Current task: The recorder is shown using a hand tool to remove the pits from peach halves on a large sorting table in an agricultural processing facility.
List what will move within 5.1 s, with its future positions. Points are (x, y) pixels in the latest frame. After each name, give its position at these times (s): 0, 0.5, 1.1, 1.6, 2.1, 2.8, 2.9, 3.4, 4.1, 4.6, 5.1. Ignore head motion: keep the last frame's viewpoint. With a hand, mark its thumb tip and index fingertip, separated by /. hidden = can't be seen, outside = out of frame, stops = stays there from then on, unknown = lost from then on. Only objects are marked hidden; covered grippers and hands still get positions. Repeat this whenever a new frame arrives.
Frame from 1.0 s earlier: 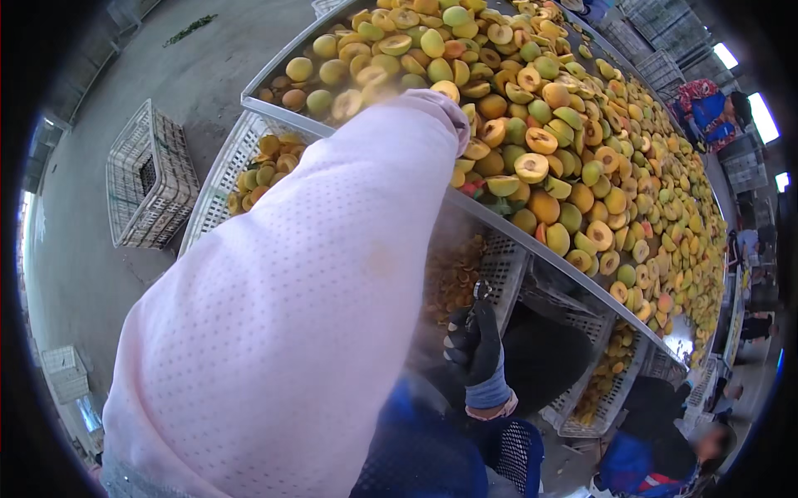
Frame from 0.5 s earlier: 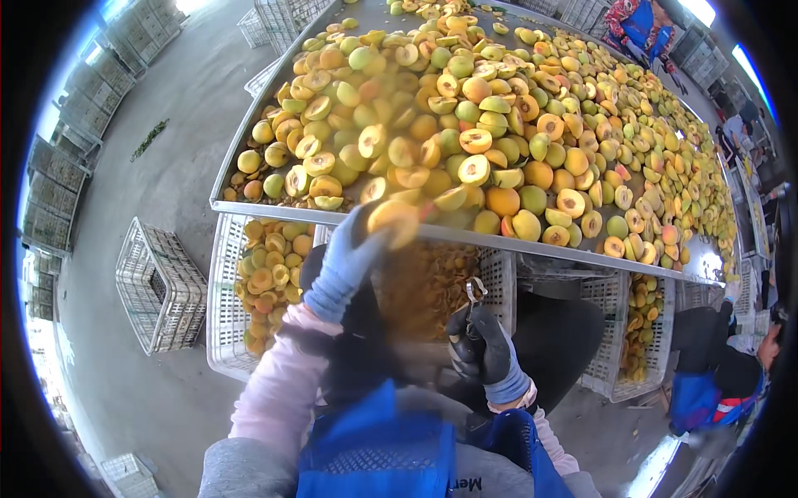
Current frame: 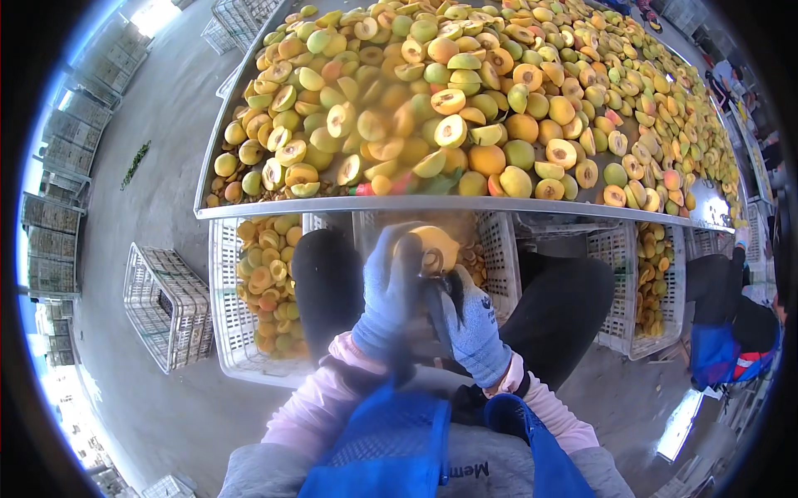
metal pitting tool: (439, 274) (449, 290) (446, 295) (443, 295) (457, 292) (473, 258) (476, 252) (486, 228) (458, 284) (458, 294) (483, 287)
yellow peach half: (431, 249) (446, 262) (446, 264) (442, 264) (404, 264) hidden hidden hidden hidden hidden hidden
yellow peach half: hidden hidden hidden hidden hidden hidden hidden (454, 255) (447, 261) (452, 270) (433, 275)
peach pit with flesh: (430, 259) (438, 265) (445, 272) (444, 290) (443, 307) hidden hidden hidden hidden hidden hidden
peach pit with flesh: hidden hidden hidden hidden hidden hidden hidden hidden (449, 268) (452, 278) (484, 266)
left hand: (421, 248)/(423, 232) (435, 247)/(440, 244) (446, 249)/(456, 249) (448, 255)/(456, 254) (418, 274)/(400, 244) (400, 150)/(362, 141) (410, 157)/(376, 137) (460, 285)/(458, 220) (424, 244)/(445, 242) (442, 252)/(455, 251) (433, 263)/(433, 252)
right hand: (435, 293)/(438, 280) (447, 301)/(443, 290) (453, 286)/(442, 320) (455, 287)/(455, 315) (468, 284)/(465, 310) (466, 267)/(460, 288) (469, 274)/(465, 294) (472, 253)/(456, 255) (448, 304)/(450, 293) (450, 307)/(449, 300) (492, 283)/(484, 317)

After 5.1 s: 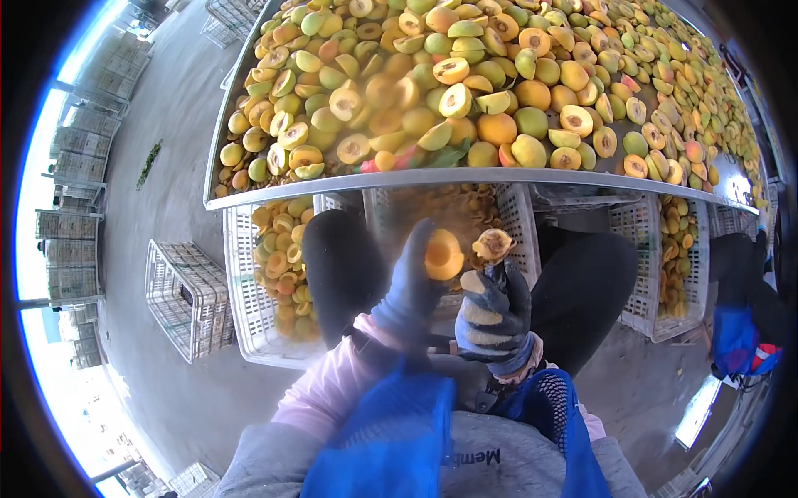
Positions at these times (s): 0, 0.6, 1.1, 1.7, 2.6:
metal pitting tool: (491, 266) (463, 243) (491, 193) (472, 220) (461, 257)
yellow peach half: (388, 141) (421, 180) (457, 226) (444, 222) (450, 234)
left hand: (440, 242)/(440, 230) (399, 160)/(380, 132) (449, 245)/(469, 199) (435, 220)/(438, 205) (455, 238)/(447, 218)
right hand: (502, 262)/(493, 298) (471, 252)/(455, 276) (482, 215)/(457, 221) (456, 263)/(466, 244) (453, 270)/(465, 266)

